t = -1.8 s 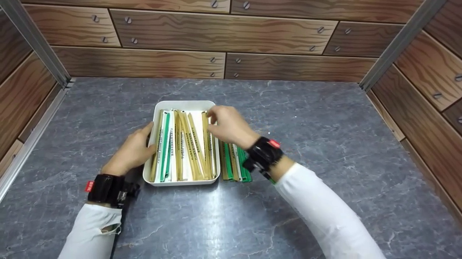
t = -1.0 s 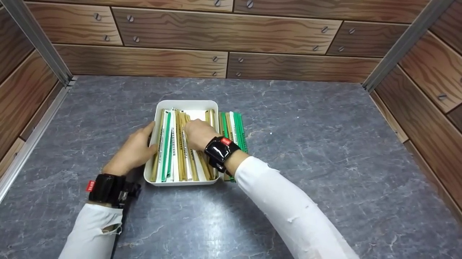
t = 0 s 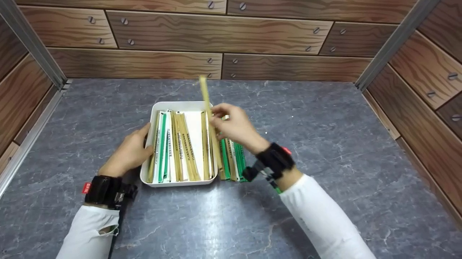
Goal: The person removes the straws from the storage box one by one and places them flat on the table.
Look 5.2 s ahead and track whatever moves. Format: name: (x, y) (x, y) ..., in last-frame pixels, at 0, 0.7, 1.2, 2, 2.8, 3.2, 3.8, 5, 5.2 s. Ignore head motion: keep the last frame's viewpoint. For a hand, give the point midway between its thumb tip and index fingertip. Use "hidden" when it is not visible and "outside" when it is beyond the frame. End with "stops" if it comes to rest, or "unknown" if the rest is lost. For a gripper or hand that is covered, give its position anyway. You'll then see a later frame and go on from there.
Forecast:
brown paper-wrapped straw: (212, 124) (249, 144) (248, 147) (246, 147) (245, 141) stops
brown paper-wrapped straw: (191, 147) (191, 147) (191, 147) (191, 147) (191, 147) (191, 147) (187, 150) (238, 109) (251, 124)
right hand: (217, 122) (253, 142) (252, 142) (251, 143) (208, 131) (201, 148) (198, 149) (242, 118) (255, 126)

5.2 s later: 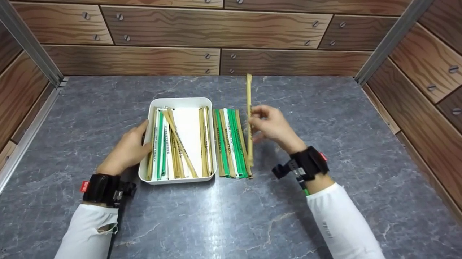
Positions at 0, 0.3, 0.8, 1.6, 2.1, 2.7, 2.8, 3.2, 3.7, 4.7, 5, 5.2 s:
brown paper-wrapped straw: (250, 120) (255, 138) (251, 143) (248, 143) stops
brown paper-wrapped straw: (181, 143) (181, 143) (181, 143) (181, 143) (181, 143) (180, 142) (181, 142) (184, 143) (189, 118) (256, 140) stops
right hand: (254, 122) (261, 135) (256, 139) (255, 139) (237, 122) (193, 145) (193, 145) (195, 144) (200, 127) (261, 137) stops

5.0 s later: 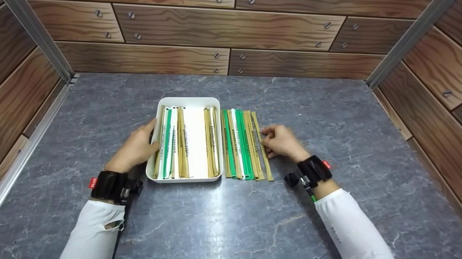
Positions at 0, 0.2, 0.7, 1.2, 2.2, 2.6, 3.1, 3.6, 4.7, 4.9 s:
white paper-wrapped straw: (186, 142) (186, 142) (186, 142) (186, 142) (186, 142) (189, 152) (191, 142) (201, 115) (270, 138) (270, 144)
right hand: (268, 141) (268, 142) (266, 142) (264, 141) (198, 137) (195, 143) (200, 142) (208, 123) (271, 139) (271, 143)

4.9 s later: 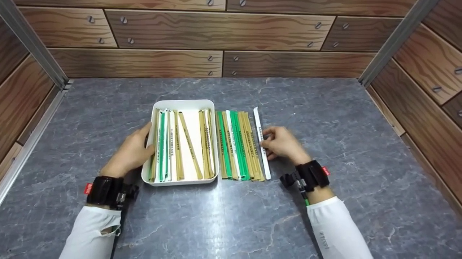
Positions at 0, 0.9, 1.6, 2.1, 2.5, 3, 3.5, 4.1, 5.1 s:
brown paper-wrapped straw: (191, 145) (191, 145) (191, 145) (191, 145) (186, 143) (186, 142) (175, 129) (242, 113) (265, 143)
right hand: (266, 143) (265, 145) (246, 130) (204, 129) (196, 141) (195, 141) (189, 122) (251, 106) (271, 137)

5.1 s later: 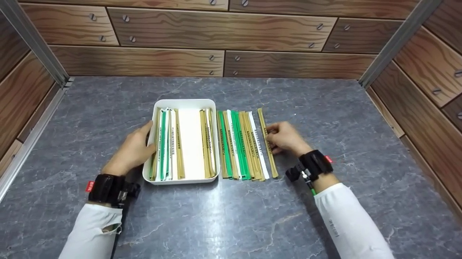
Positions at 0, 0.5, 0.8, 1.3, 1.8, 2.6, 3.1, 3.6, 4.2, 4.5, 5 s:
brown paper-wrapped straw: (179, 144) (179, 144) (179, 144) (179, 144) (179, 144) (187, 146) (191, 139) (203, 119) (235, 116) (267, 116) (272, 141)
right hand: (272, 137) (269, 137) (268, 139) (259, 126) (203, 124) (194, 143) (203, 143) (212, 131) (243, 125) (271, 126) (278, 145)

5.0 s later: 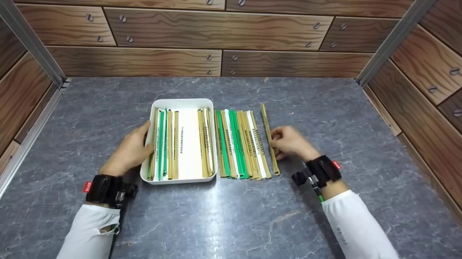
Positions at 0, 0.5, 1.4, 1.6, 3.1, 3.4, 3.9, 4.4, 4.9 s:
white paper-wrapped straw: (181, 142) (181, 142) (181, 142) (181, 142) (180, 142) (179, 142) (182, 126) (237, 108) (270, 129)
right hand: (276, 144) (273, 144) (271, 145) (266, 137) (190, 148) (191, 150) (192, 133) (243, 113) (276, 129)

